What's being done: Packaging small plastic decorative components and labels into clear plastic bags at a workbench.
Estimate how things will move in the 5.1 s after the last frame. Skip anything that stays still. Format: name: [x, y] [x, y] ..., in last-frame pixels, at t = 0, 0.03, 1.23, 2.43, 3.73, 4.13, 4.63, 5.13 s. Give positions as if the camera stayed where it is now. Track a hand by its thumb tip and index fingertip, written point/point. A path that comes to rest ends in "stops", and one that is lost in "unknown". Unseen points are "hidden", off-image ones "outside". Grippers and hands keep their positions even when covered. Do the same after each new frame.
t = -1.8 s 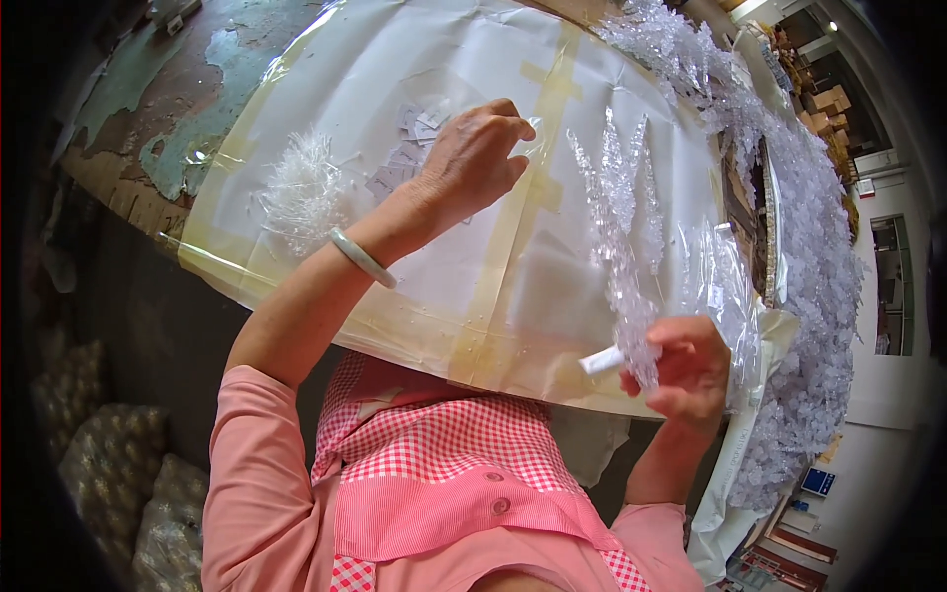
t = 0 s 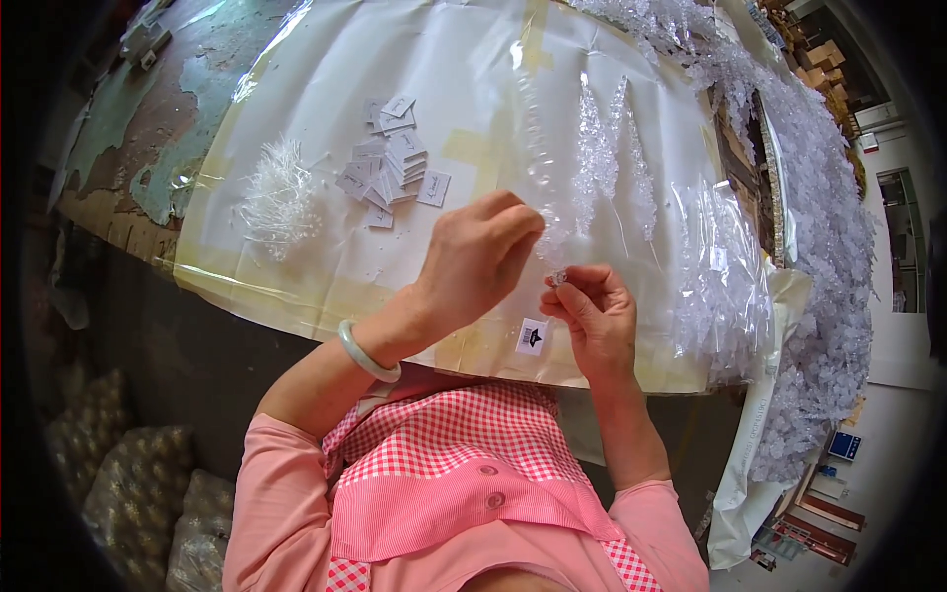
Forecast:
clear plastic icicle ornament with tag: [545, 185] [555, 184] [591, 189] [517, 229] [467, 194] [480, 201] [489, 217] [487, 210]
long clear plastic bag: [536, 148] [549, 147] [580, 175] [510, 205] [471, 197] [482, 204] [489, 213] [490, 199]
left hand: [537, 232]/[540, 229] [546, 232]/[547, 229] [571, 308]/[581, 300] [502, 159]/[546, 170] [453, 148]/[494, 145] [503, 182]/[508, 152] [538, 222]/[523, 177] [559, 248]/[537, 193]
right hand: [580, 282]/[579, 268] [577, 284]/[579, 272] [610, 284]/[617, 251] [553, 288]/[547, 266] [585, 290]/[586, 284] [576, 282]/[577, 273] [573, 287]/[585, 289] [565, 292]/[602, 291]

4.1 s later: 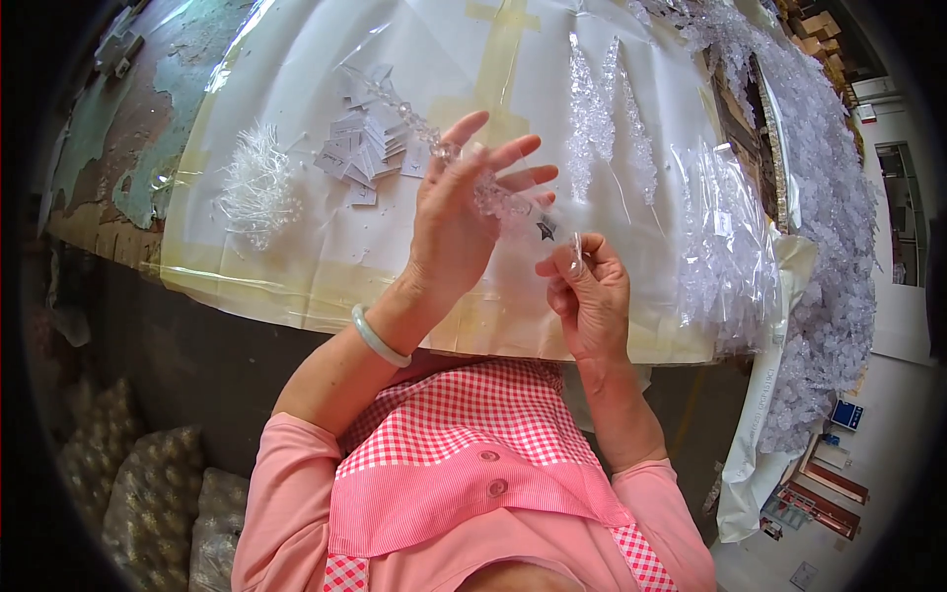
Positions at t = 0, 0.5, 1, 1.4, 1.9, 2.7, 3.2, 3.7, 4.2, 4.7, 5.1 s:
clear plastic icicle ornament with tag: [465, 170] [476, 187] [473, 179] [463, 173] [491, 153] [627, 139] [599, 146] [622, 184] [653, 234] [611, 305] [555, 334]
long clear plastic bag: [468, 173] [476, 182] [475, 167] [467, 163] [474, 130] [639, 141] [611, 146] [625, 199] [655, 245] [617, 320] [566, 334]
left hand: [487, 148]/[492, 117] [528, 189]/[510, 142] [553, 216]/[527, 159] [541, 197]/[513, 153] [526, 125]/[512, 120] [646, 196]/[610, 78] [661, 186]/[652, 143] [672, 237]/[676, 156] [684, 223]/[689, 174] [663, 248]/[679, 241] [601, 215]/[618, 215]
right hand: [573, 251]/[574, 242] [570, 256]/[584, 258] [562, 263]/[601, 260] [586, 231]/[593, 215] [580, 229]/[608, 207] [711, 72]/[735, 65] [747, 155]/[747, 90] [768, 181]/[789, 174] [733, 253]/[750, 241] [718, 281]/[725, 276] [575, 345]/[601, 276]

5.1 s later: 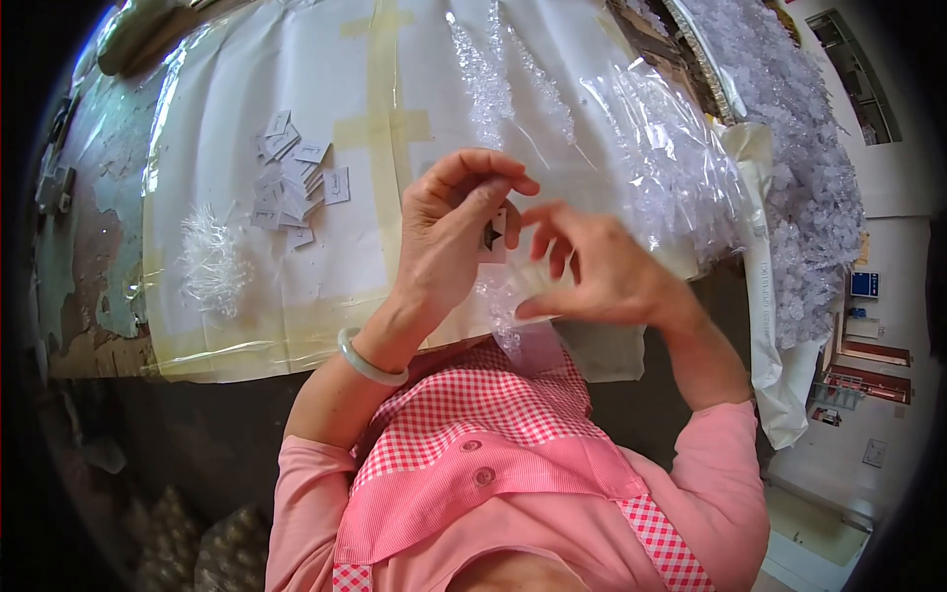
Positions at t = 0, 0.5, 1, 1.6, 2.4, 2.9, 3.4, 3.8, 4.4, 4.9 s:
clear plastic icicle ornament with tag: [503, 306] [532, 241] [510, 196] [509, 123] [471, 106] [475, 132] [476, 168] [466, 174] [450, 222] [439, 235]
long clear plastic bag: [515, 303] [528, 250] [515, 210] [522, 128] [480, 123] [480, 149] [483, 193] [474, 203] [464, 244] [453, 242]
left hand: [508, 178]/[524, 172] [548, 258]/[485, 102] [545, 238]/[543, 135] [490, 81]/[506, 64] [531, 133]/[491, 50] [522, 148]/[499, 96] [524, 166]/[500, 107] [521, 172]/[476, 123] [491, 178]/[458, 137] [478, 175]/[450, 143]
right hand: [533, 310]/[537, 235] [538, 274]/[534, 223] [698, 137]/[676, 82] [652, 57]/[657, 36] [580, 69]/[575, 20] [595, 142]/[574, 81] [597, 178]/[567, 139] [572, 196]/[553, 152] [546, 186]/[539, 159] [544, 191]/[544, 160]

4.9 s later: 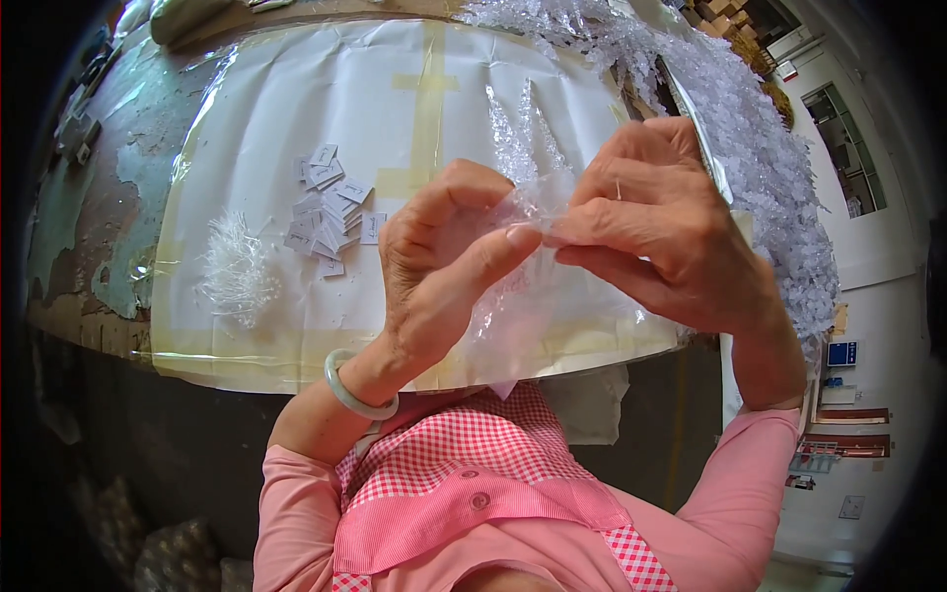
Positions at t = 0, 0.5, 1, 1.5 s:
clear plastic icicle ornament with tag: [502, 281] [505, 272] [510, 302] [512, 308]
long clear plastic bag: [512, 289] [516, 280] [521, 316] [522, 326]
left hand: [538, 241]/[523, 214] [549, 213]/[541, 192] [565, 308]/[559, 221] [587, 300]/[571, 211]
right hand: [581, 259]/[588, 237] [596, 262]/[592, 238] [580, 296]/[576, 287] [594, 269]/[591, 254]

